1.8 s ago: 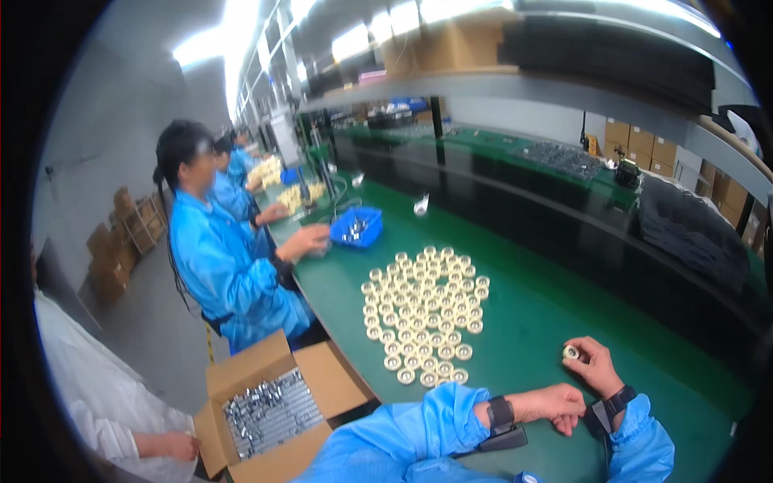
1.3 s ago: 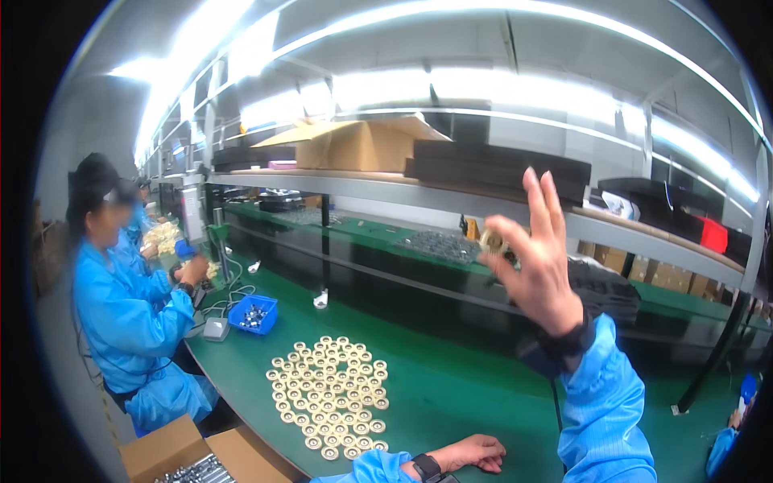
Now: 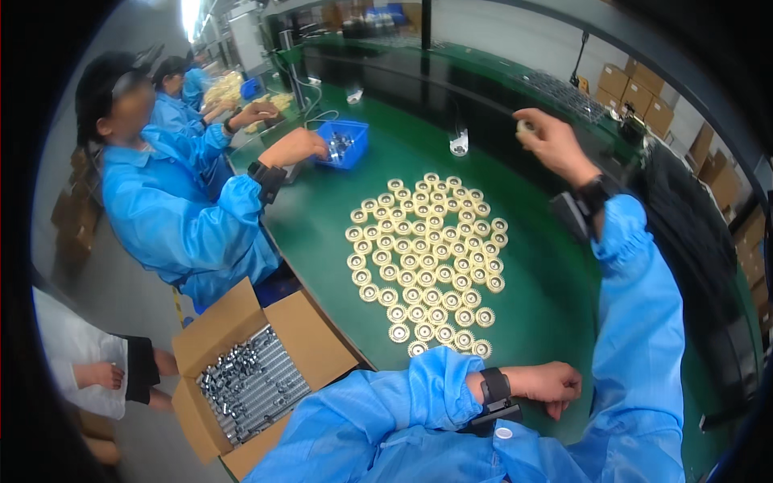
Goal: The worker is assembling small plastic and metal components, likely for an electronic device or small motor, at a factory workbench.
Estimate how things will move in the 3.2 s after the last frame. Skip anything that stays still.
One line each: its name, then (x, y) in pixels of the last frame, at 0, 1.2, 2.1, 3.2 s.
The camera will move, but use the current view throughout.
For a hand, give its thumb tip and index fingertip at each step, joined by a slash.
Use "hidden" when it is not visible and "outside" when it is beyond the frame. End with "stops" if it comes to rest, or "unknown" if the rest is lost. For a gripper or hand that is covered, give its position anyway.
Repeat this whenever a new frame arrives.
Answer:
cream gear with metal hub: (524, 128) hidden (619, 389) (618, 370)
white plastic housing with wire: (459, 144) (558, 222) (622, 391) (611, 360)
left hand: (577, 394)/(571, 401) (566, 385)/(563, 381) (604, 366)/(616, 374) (590, 343)/(602, 353)
right hand: (521, 133)/(518, 117) (558, 210)/(561, 209) (612, 402)/(622, 372) (611, 380)/(620, 359)

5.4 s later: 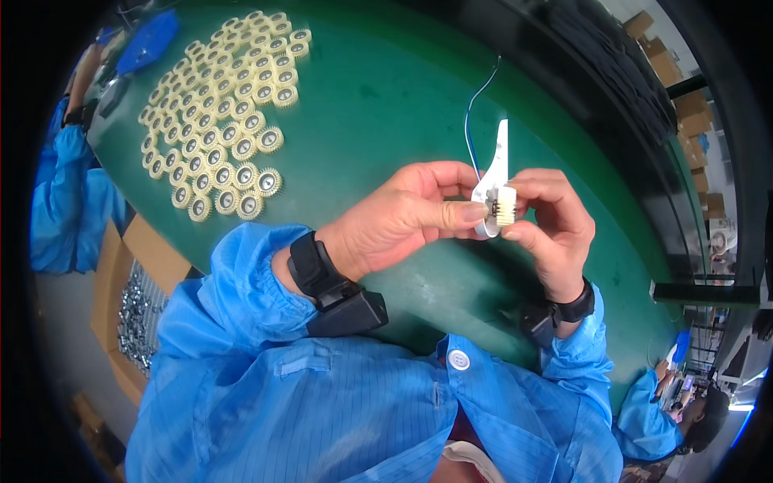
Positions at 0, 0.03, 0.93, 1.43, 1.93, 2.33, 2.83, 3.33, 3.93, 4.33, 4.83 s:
cream gear with metal hub: (506, 205) (508, 204) (505, 205) (494, 214) (571, 133) (647, 237) stops
white plastic housing with wire: (490, 193) (489, 193) (491, 192) (494, 199) (577, 135) (650, 240) stops
cream gear with metal hub: (285, 95) (285, 95) (285, 95) (285, 95) (285, 95) (285, 95) (332, 77) (382, 105) (485, 178) (501, 190) (513, 178)
white plastic housing with wire: outside outside outside outside outside outside outside (404, 3) (448, 146) (475, 174) (459, 153)
left hand: (481, 202)/(495, 190) (482, 201)/(497, 190) (483, 202)/(495, 190) (485, 198)/(502, 192) (481, 206)/(484, 216) (490, 233)/(488, 246) (503, 253)/(494, 264) (481, 196)/(480, 212) (433, 123)/(475, 132) (424, 134)/(478, 157) (428, 135)/(466, 136)
right hand: (497, 232)/(513, 187) (500, 232)/(516, 184) (501, 226)/(510, 188) (514, 236)/(545, 166) (581, 147)/(586, 135) (394, 91)/(379, 60) (329, 86)/(340, 63) (386, 33)/(402, 26) (470, 206)/(475, 153) (487, 211)/(485, 171) (507, 201)/(513, 148)

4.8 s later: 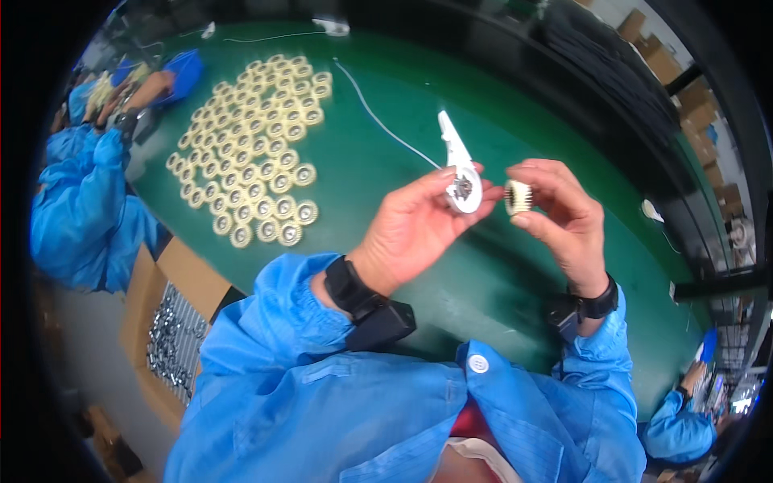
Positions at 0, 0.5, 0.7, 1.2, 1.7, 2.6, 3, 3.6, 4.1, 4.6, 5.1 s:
cream gear with metal hub: (517, 197) (498, 212) (492, 211) (488, 219) (493, 215) (498, 219) (494, 227) (576, 221) (652, 216) stops
white plastic housing with wire: (463, 179) (474, 212) (463, 214) (460, 217) (458, 217) (464, 221) (465, 226) (521, 141) (652, 210) stops
white plastic housing with wire: (332, 25) (332, 25) (332, 25) (332, 25) (332, 25) (332, 25) (332, 25) (332, 25) (498, 86) (416, 143) (308, 161)
left hand: (446, 167)/(478, 165) (468, 187)/(494, 195) (474, 192)/(494, 196) (478, 200)/(489, 199) (475, 192)/(493, 202) (479, 189)/(504, 210) (486, 204)/(495, 214) (477, 199)/(491, 213) (473, 221)/(482, 220) (443, 161)/(466, 142) (466, 192)/(484, 128)
right hand: (516, 218)/(517, 171) (497, 232)/(503, 196) (493, 231)/(500, 196) (487, 240)/(497, 206) (495, 232)/(501, 204) (500, 233)/(504, 206) (487, 250)/(501, 217) (515, 165)/(525, 132) (502, 98)/(515, 77) (459, 184)/(462, 143) (345, 127)/(349, 100)

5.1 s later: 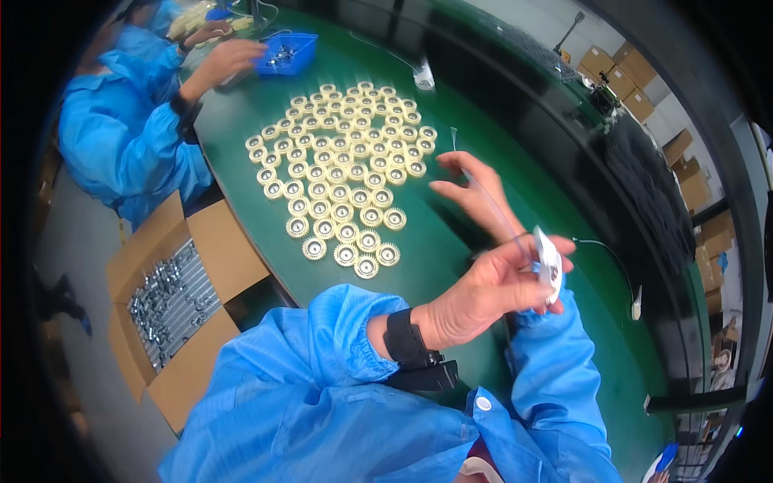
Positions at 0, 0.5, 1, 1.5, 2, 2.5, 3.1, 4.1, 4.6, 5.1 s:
cream gear with metal hub: (417, 169) (515, 221) (577, 290) (544, 292) (534, 302) (612, 333) (659, 352) stops
white plastic housing with wire: (548, 268) (544, 267) (536, 268) (531, 286) (527, 290) (636, 190) (661, 348) stops
cream gear with metal hub: hidden hidden hidden hidden hidden hidden hidden (431, 140) (473, 151) (571, 271)
white plastic housing with wire: (424, 76) (424, 76) (424, 76) (424, 76) (424, 76) (424, 76) (539, 146) (575, 351) (573, 330) (542, 270)
left hand: (549, 292)/(569, 246) (538, 280)/(558, 254) (532, 267)/(553, 260) (541, 285)/(548, 281) (543, 299)/(549, 287) (528, 276)/(535, 276) (531, 287)/(536, 288) (546, 376)/(577, 346) (561, 335)/(575, 318) (526, 266)/(540, 253)
right hand: (436, 186)/(446, 162) (513, 223)/(524, 202) (571, 308)/(587, 269) (554, 307)/(561, 279) (540, 323)/(554, 288) (630, 198)/(650, 185) (507, 161)/(525, 148) (449, 156)/(441, 129) (470, 157)/(475, 145) (565, 285)/(571, 251)

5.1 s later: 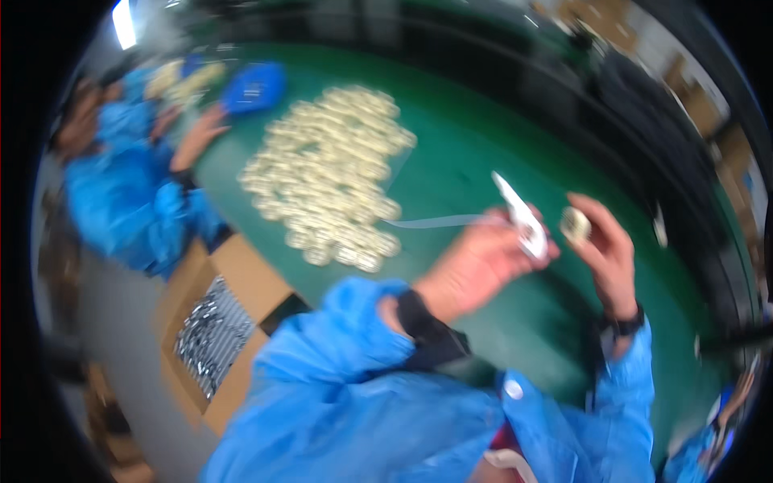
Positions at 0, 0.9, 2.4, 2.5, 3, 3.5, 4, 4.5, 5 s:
cream gear with metal hub: (575, 223) (543, 263) (661, 237) stops
white plastic housing with wire: (527, 227) (532, 254) (659, 231) stops
left hand: (523, 229)/(539, 212) (544, 253)/(544, 242) (527, 264)/(535, 270) (525, 261)/(534, 269) (518, 254)/(531, 261) (518, 258)/(526, 261) (539, 268)/(540, 275) (539, 268)/(539, 270) (542, 276)/(542, 277)
right hand: (573, 240)/(573, 203) (543, 277)/(547, 251) (556, 234)/(561, 215) (532, 248)/(535, 229) (493, 237)/(490, 230) (482, 228)/(490, 202) (519, 245)/(521, 215) (704, 284)/(665, 190) (629, 328)/(612, 231)

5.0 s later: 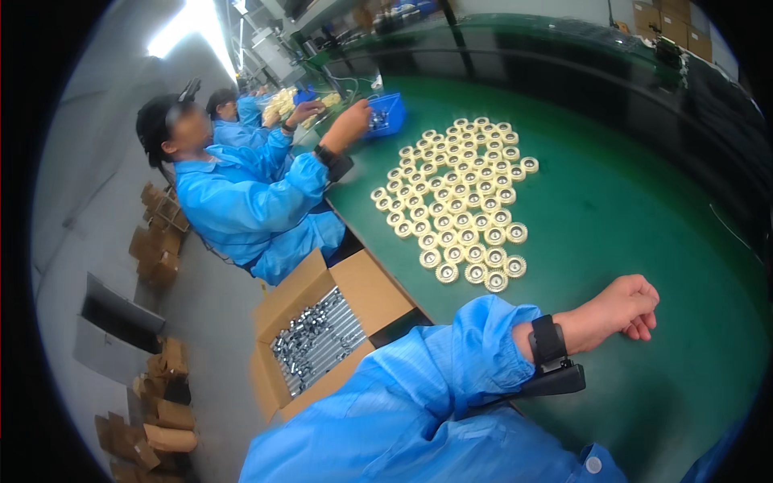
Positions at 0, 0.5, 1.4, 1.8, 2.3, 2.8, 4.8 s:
left hand: (654, 302)/(654, 304) (658, 306)/(659, 308) (642, 315)/(652, 312) (631, 301)/(639, 304) (624, 290)/(630, 292) (624, 270)/(631, 269) unknown
right hand: (731, 339)/(716, 238) (676, 403)/(699, 317) (610, 380)/(619, 330) (616, 330)/(640, 291) (610, 308)/(623, 293) (622, 320)/(659, 268) (604, 324)/(626, 285)

